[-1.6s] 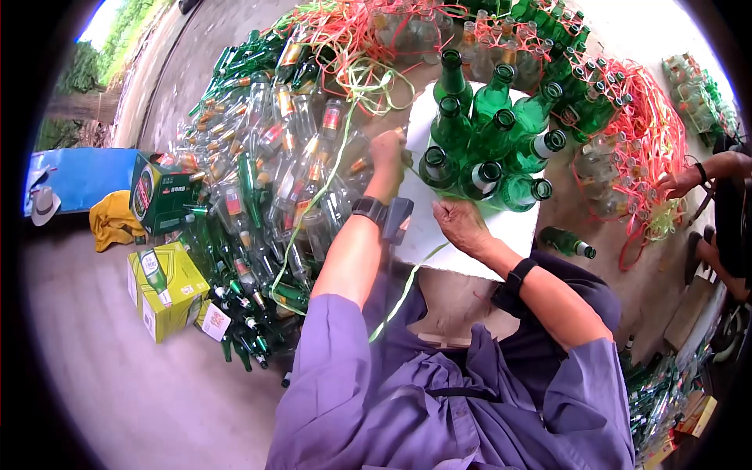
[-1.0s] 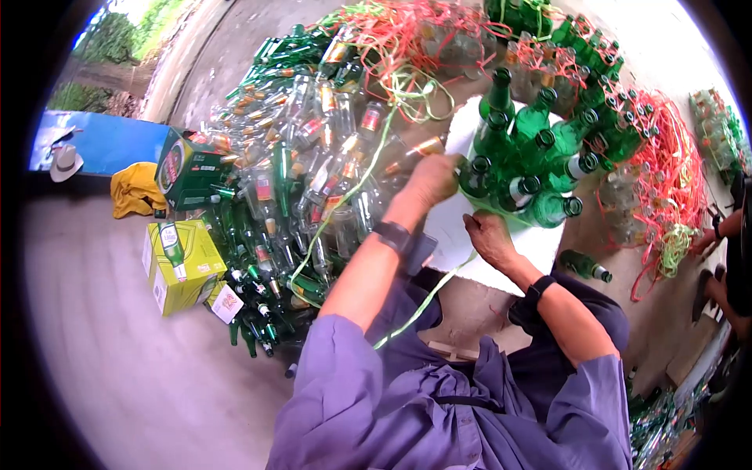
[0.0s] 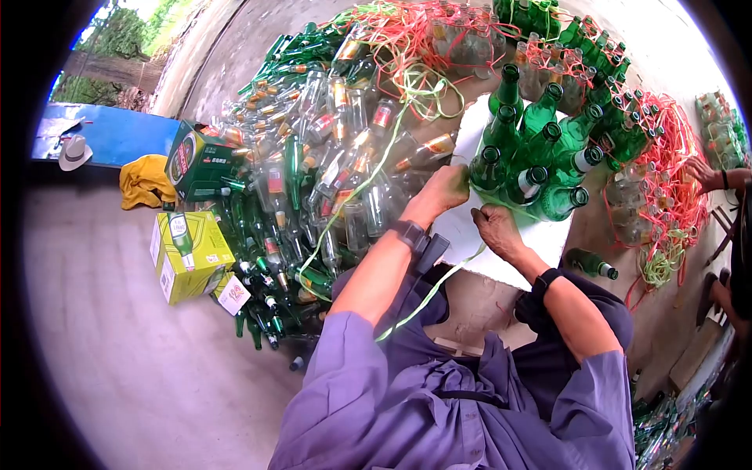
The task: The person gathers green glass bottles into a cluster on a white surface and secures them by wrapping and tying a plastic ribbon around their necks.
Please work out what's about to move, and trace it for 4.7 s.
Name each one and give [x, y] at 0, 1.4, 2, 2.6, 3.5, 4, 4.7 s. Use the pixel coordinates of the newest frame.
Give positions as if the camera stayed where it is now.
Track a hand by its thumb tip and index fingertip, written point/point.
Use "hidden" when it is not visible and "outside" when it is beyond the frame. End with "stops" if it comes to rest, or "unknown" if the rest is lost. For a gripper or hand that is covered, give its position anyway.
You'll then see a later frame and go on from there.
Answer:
light green plastic ribbon: [465, 261] [455, 289] [460, 238] [471, 206] stops
left hand: [459, 181]/[462, 172] [468, 188]/[472, 190] [475, 192]/[477, 201] [475, 190]/[476, 196] [473, 197]/[473, 197] stops
right hand: [472, 210]/[483, 224] [475, 243]/[476, 246] [469, 243]/[471, 246] [474, 210]/[472, 201] [474, 209]/[469, 220] [475, 207]/[475, 215] [475, 206]/[474, 215]

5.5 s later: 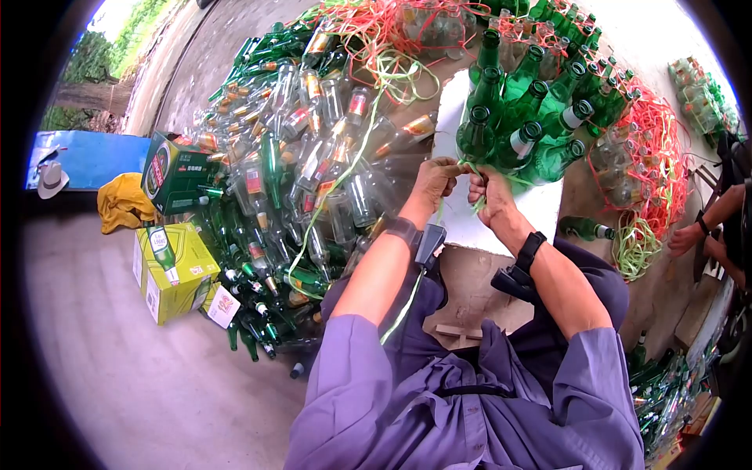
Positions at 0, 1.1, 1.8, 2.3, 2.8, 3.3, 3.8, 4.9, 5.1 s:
light green plastic ribbon: [468, 172] [460, 173] [463, 177] [468, 176] [456, 164] [455, 159] [459, 156] [454, 164] [455, 162]
left hand: [466, 167]/[465, 168] [455, 162]/[458, 166] [456, 161]/[455, 162] [464, 163]/[458, 162] [454, 149]/[456, 158] [442, 136]/[440, 142] [440, 127]/[438, 132] [422, 142]/[424, 154] [428, 146]/[425, 160]
right hand: [477, 163]/[470, 166] [464, 170]/[465, 173] [464, 164]/[465, 164] [464, 165]/[464, 170] [462, 165]/[464, 171] [463, 162]/[468, 169] [467, 165]/[472, 170] [469, 171]/[475, 179] [472, 178]/[476, 185]

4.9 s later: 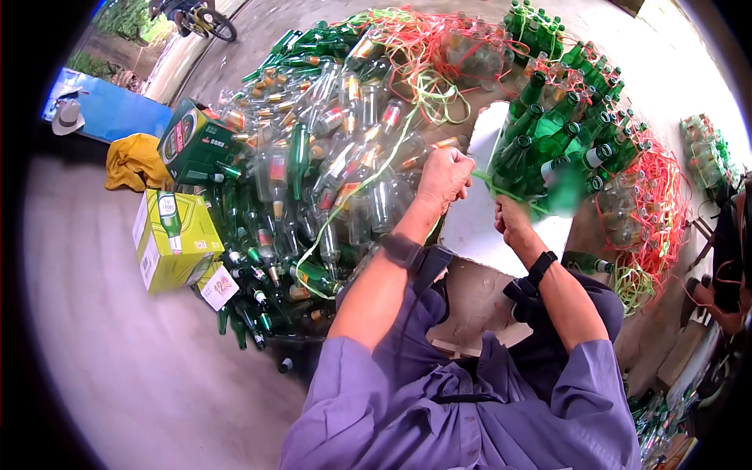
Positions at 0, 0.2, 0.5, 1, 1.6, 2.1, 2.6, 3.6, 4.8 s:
light green plastic ribbon: [488, 183] [487, 182] [499, 198] [507, 194] [528, 183] [518, 182] [515, 169] [520, 176] [544, 199]
left hand: [470, 157]/[469, 168] [474, 161]/[468, 173] [493, 184]/[490, 196] [496, 186]/[498, 182] [515, 176]/[505, 181] [495, 135]/[498, 150] [504, 115]/[512, 128] [528, 145]/[535, 135] [537, 151]/[521, 132]
right hand: [495, 193]/[501, 201] [494, 201]/[497, 208] [493, 177]/[483, 191] [511, 187]/[512, 203] [545, 185]/[542, 198] [537, 192]/[528, 198] [521, 165]/[514, 177] [523, 177]/[517, 184] [561, 213]/[559, 226]

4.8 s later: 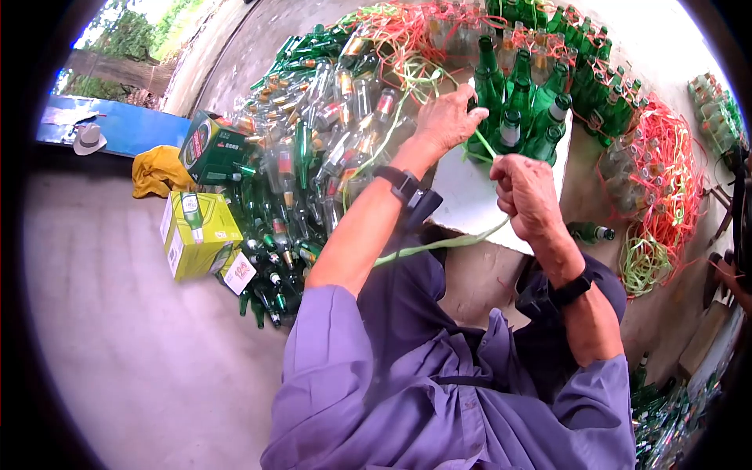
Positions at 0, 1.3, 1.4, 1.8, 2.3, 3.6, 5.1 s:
light green plastic ribbon: [490, 153] [468, 148] [471, 149] [486, 241] [475, 163] [469, 163] [457, 161]
left hand: [485, 110]/[469, 95] [404, 337]/[405, 330] [413, 329]/[414, 321] [396, 322]/[394, 309] [432, 280]/[430, 251] [400, 204]/[399, 168] [406, 175]/[413, 148]
right hand: [498, 161]/[498, 175] [486, 151]/[486, 164] [481, 154]/[484, 166] [481, 164]/[478, 178] [480, 169]/[478, 189] [473, 170]/[475, 194] [461, 173]/[460, 185]

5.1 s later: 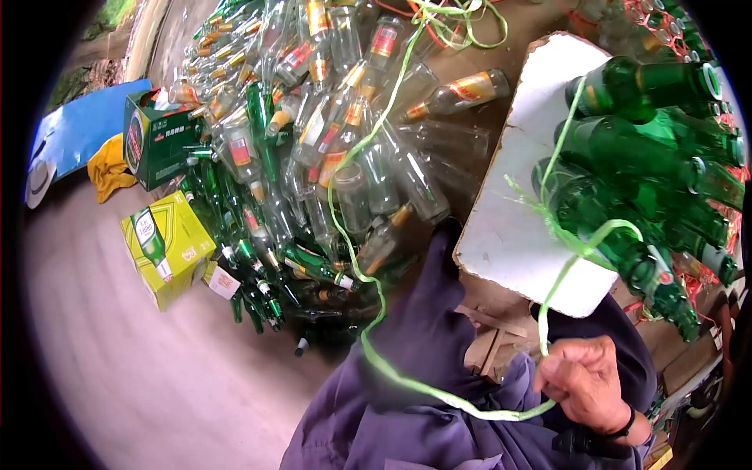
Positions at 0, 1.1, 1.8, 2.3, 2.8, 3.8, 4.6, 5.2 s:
light green plastic ribbon: [545, 305] [536, 366] [546, 356] [545, 324] [553, 330] [527, 311] [533, 374] [585, 371]
left hand: [444, 293]/[463, 243] [391, 358]/[401, 338] [443, 334]/[463, 304] [457, 311]/[477, 271] [458, 294]/[475, 253] [439, 300]/[448, 294] [571, 463]/[611, 463] [638, 277]/[678, 249]
right hand: [547, 361]/[536, 388] [521, 380]/[510, 379] [521, 402]/[511, 412] [510, 376]/[533, 390] [512, 367]/[533, 379] [503, 354]/[500, 366] [518, 394]/[513, 394] [575, 387]/[554, 393]

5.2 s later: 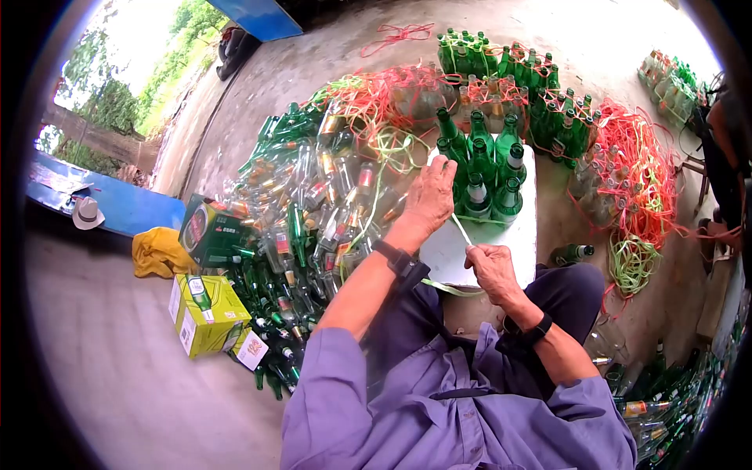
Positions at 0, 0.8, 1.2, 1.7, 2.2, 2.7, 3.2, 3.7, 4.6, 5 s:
light green plastic ribbon: [463, 233] [474, 232] [475, 229] [451, 238] [482, 156] [536, 123] [410, 147] [422, 223] [442, 239] [437, 206]
left hand: [448, 181]/[453, 162] [456, 188]/[455, 160] [459, 257]/[451, 223] [329, 229]/[327, 233] [407, 82]/[415, 89] [451, 95]/[454, 101] [394, 161]/[393, 174] [416, 253]/[415, 258] [440, 300]/[436, 296] [442, 284]/[438, 283]
right hand: [469, 247]/[468, 265] [485, 248]/[487, 261] [489, 242]/[490, 253] [535, 210]/[535, 213] [569, 188]/[564, 171] [578, 170]/[571, 152] [552, 184]/[539, 176] [521, 189]/[522, 193] [498, 208]/[496, 214] [442, 208]/[437, 216]

